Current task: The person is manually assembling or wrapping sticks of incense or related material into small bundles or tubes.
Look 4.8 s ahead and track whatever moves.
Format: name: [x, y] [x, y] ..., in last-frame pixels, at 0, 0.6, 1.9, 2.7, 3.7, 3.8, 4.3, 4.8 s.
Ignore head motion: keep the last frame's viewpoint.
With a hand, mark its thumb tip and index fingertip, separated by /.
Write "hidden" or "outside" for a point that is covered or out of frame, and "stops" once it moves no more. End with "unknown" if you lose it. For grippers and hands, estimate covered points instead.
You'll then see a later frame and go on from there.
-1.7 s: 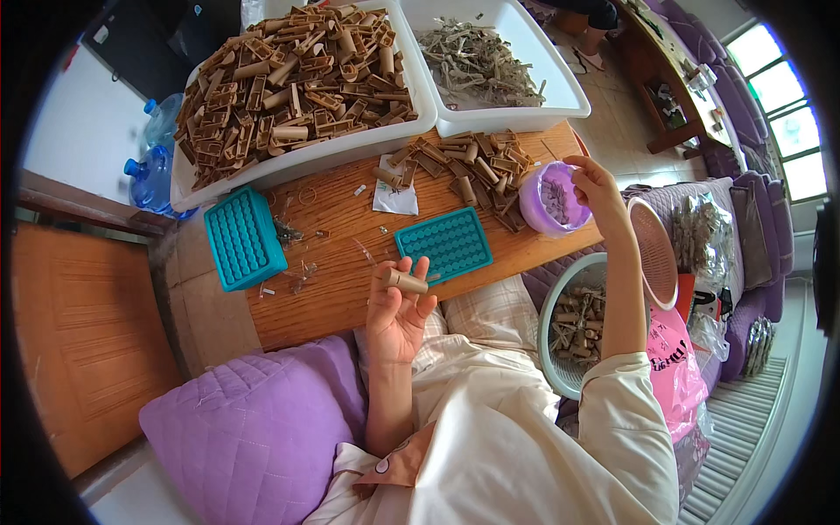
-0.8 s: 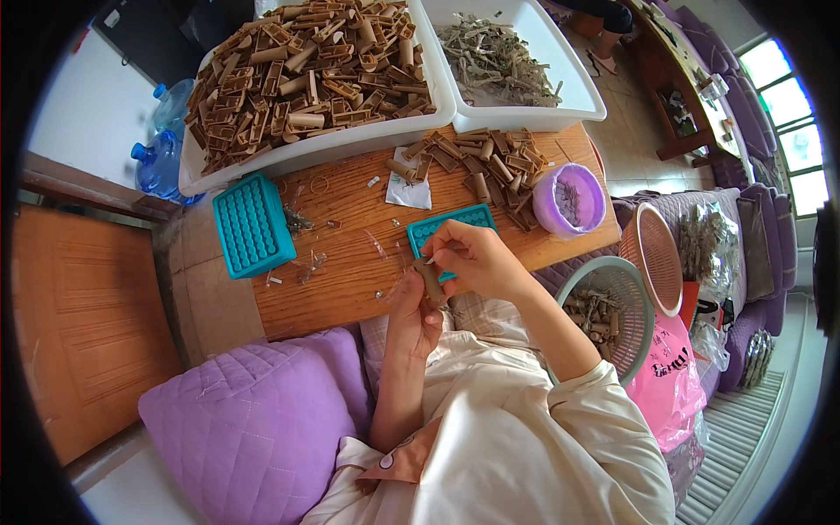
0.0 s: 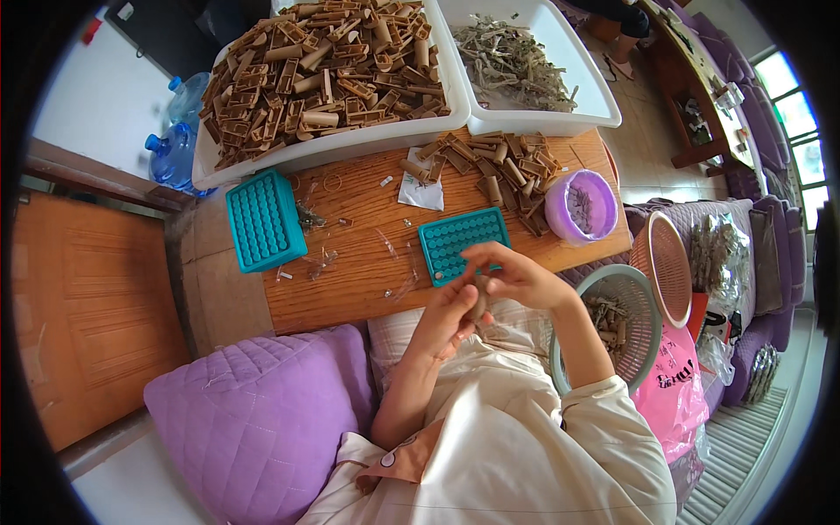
brown plastic half-tube casing: hidden hidden [362, 120] [427, 289] [417, 313] [420, 313] [434, 314] [429, 305]
small LED circuit strip: hidden hidden [495, 4] [463, 260] [431, 315] [431, 316] [444, 317] [430, 310]
left hand: [465, 286]/[485, 279] [352, 119]/[348, 107] [375, 111]/[367, 109] [468, 275]/[451, 259] [422, 334]/[409, 290] [427, 336]/[410, 292] [442, 333]/[419, 289] [437, 325]/[422, 285]
right hand: [482, 281]/[472, 271] [618, 311]/[622, 301] [500, 6]/outside [474, 262]/[463, 240] [440, 320]/[445, 308] [440, 326]/[445, 313] [448, 327]/[460, 315] [444, 323]/[443, 313]

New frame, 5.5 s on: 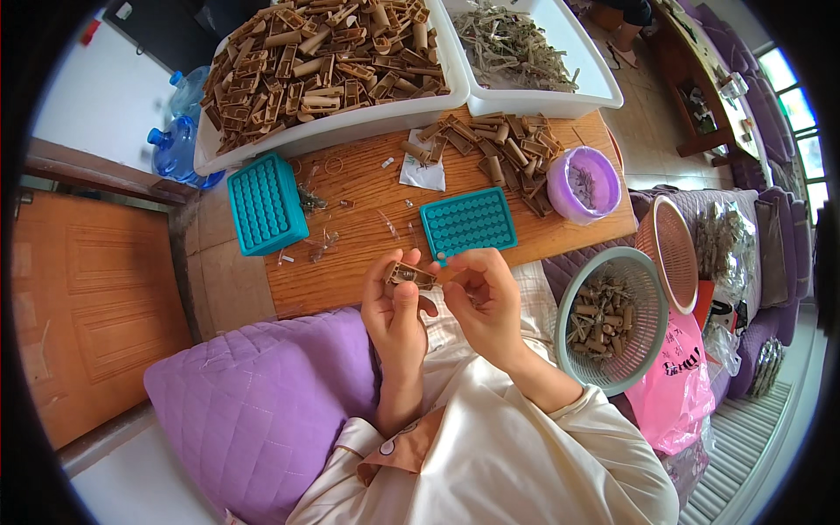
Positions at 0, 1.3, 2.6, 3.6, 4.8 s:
brown plastic half-tube casing: [411, 276] [401, 259] [425, 337] [393, 350] [406, 282]
empty teal battery tray: [467, 223] [467, 223] [399, 199] [262, 200] [262, 200]
small LED circuit strip: [408, 276] [400, 258] hidden hidden hidden
left hand: [405, 280]/[395, 249] [397, 255]/[388, 231] [420, 339]/[442, 326] [384, 363]/[407, 347] [397, 282]/[409, 260]
right hand: [452, 285]/[451, 263] [448, 250]/[444, 239] [418, 254]/[407, 175] [338, 216]/[330, 183] [515, 242]/[516, 234]

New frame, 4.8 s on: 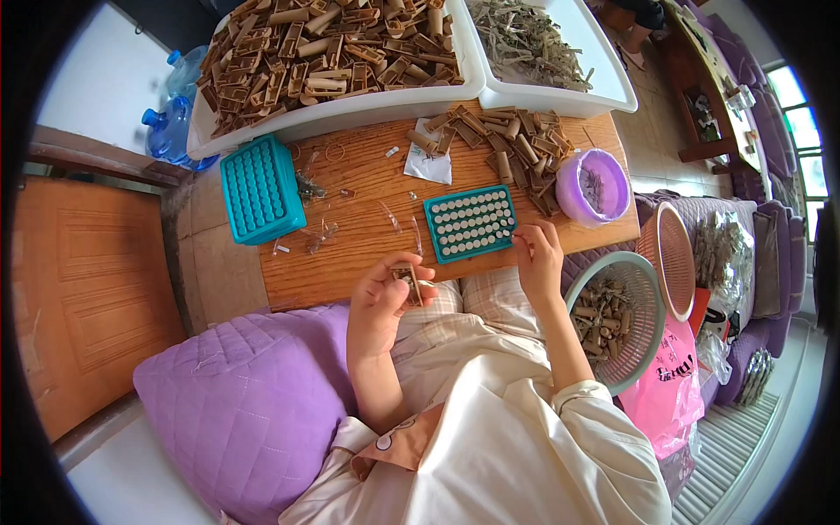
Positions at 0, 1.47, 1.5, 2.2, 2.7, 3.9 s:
brown plastic half-tube casing: [408, 282] [441, 254] [442, 250] [412, 247] [408, 250] [366, 248]
left hand: [399, 282]/[412, 258] [455, 265]/[446, 232] [453, 261]/[443, 229] [419, 252]/[413, 234] [417, 251]/[405, 231] [360, 242]/[360, 225]
right hand: [519, 241]/[520, 233] [479, 235]/[478, 239] [479, 234]/[478, 238] [454, 238]/[450, 238] [435, 230]/[428, 231] [387, 215]/[387, 209]

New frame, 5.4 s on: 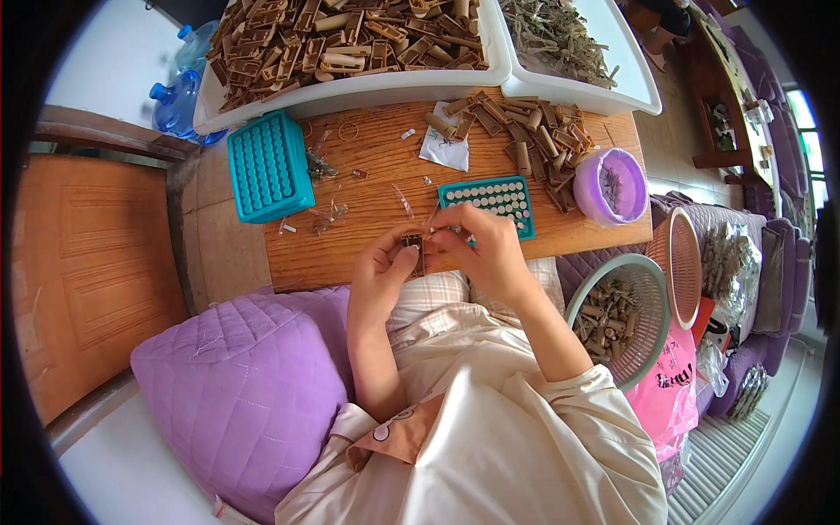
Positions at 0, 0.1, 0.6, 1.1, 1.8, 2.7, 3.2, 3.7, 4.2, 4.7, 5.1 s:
brown plastic half-tube casing: [413, 253] [420, 255] [442, 265] [442, 263] [472, 266] [496, 311] [449, 265] [444, 257] [436, 268] [427, 286] [425, 274]
brown plastic half-tube cover: hidden hidden hidden hidden hidden hidden [543, 132] [460, 244] [459, 262] [436, 284] [432, 270]
left hand: [415, 247]/[425, 227] [421, 251]/[427, 230] [444, 258]/[456, 248] [443, 257]/[456, 248] [476, 272]/[482, 252] [500, 324]/[515, 309] [450, 258]/[461, 246] [426, 256]/[429, 223] [439, 280]/[422, 235] [435, 302]/[439, 261] [417, 288]/[432, 247]
right hand: [441, 234]/[441, 223] [441, 247]/[441, 238] [520, 236]/[522, 220] [528, 231]/[535, 223] [486, 269]/[491, 267] [506, 220]/[513, 195] [536, 144]/[542, 129] [479, 245]/[471, 230] [468, 274]/[466, 251] [436, 302]/[444, 274] [470, 300]/[458, 269]

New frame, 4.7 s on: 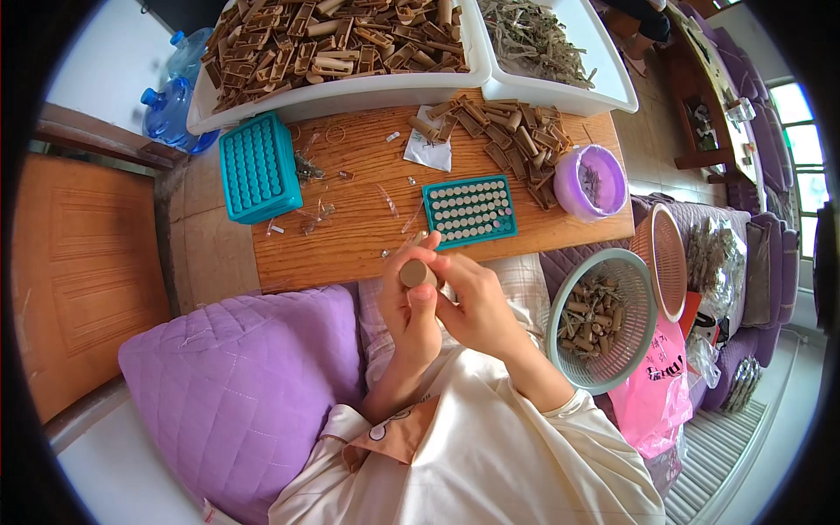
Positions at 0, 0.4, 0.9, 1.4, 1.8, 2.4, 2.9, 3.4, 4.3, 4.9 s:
brown plastic half-tube casing: [415, 276] [413, 262] [431, 256] [434, 243] [432, 243] [459, 264] [471, 278] [472, 285] [474, 277] [474, 273]
brown plastic half-tube cover: [423, 273] [420, 258] [435, 254] [437, 241] [435, 241] [460, 263] [473, 277] [474, 284] [475, 277] [475, 273]
left hand: [423, 288]/[426, 251] [405, 273]/[419, 237] [407, 249]/[444, 236] [409, 244]/[425, 220] [409, 236]/[434, 218] [433, 253]/[466, 239] [453, 264]/[483, 249] [451, 271]/[485, 259] [461, 263]/[486, 253] [458, 255]/[486, 249]
right hand: [423, 292]/[430, 264] [457, 289]/[444, 261] [583, 175]/[581, 166] [606, 182]/[603, 177] [609, 173]/[607, 166] [492, 249]/[490, 238] [512, 259]/[512, 251] [513, 270]/[515, 265] [497, 273]/[497, 267] [496, 266]/[496, 260]

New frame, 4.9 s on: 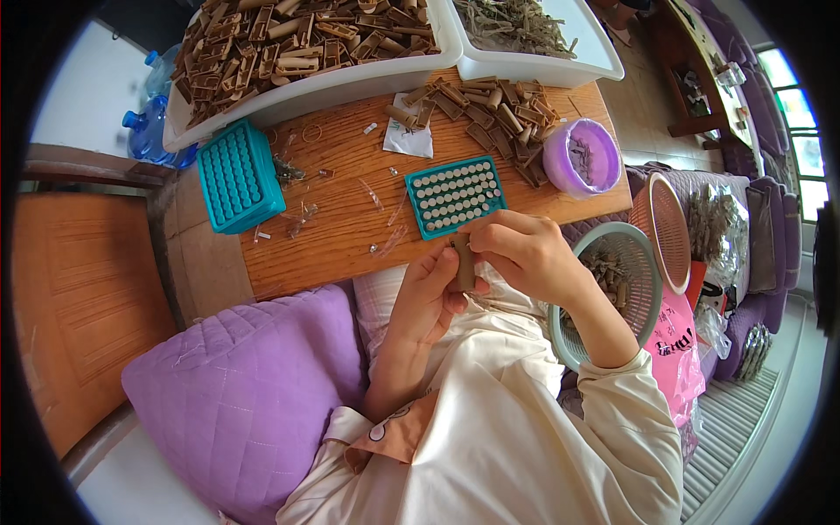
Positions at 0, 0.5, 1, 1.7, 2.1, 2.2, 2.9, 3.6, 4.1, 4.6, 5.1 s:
brown plastic half-tube casing: hidden hidden hidden hidden hidden hidden [359, 36] [415, 252] [446, 266] [380, 302] [385, 273]
small LED circuit strip: hidden hidden hidden hidden hidden hidden hidden hidden [532, 52] [403, 281] hidden
left hand: [443, 246]/[473, 236] [460, 249]/[478, 237] [481, 299]/[479, 306] [398, 242]/[389, 226] [336, 55]/[327, 74] [343, 12]/[315, 35] [362, 40]/[358, 17] [426, 254]/[414, 229] [441, 266]/[446, 229] [400, 323]/[368, 249] [428, 263]/[419, 242]
right hand: [484, 253]/[482, 247] [492, 256]/[490, 250] [499, 242]/[447, 267] [602, 261]/[603, 240] [611, 246]/[612, 211] [603, 208]/[602, 180] [488, 38]/[482, 34] [472, 27]/[469, 30] outside/[543, 22] [429, 304]/[421, 289] [443, 270]/[425, 253]

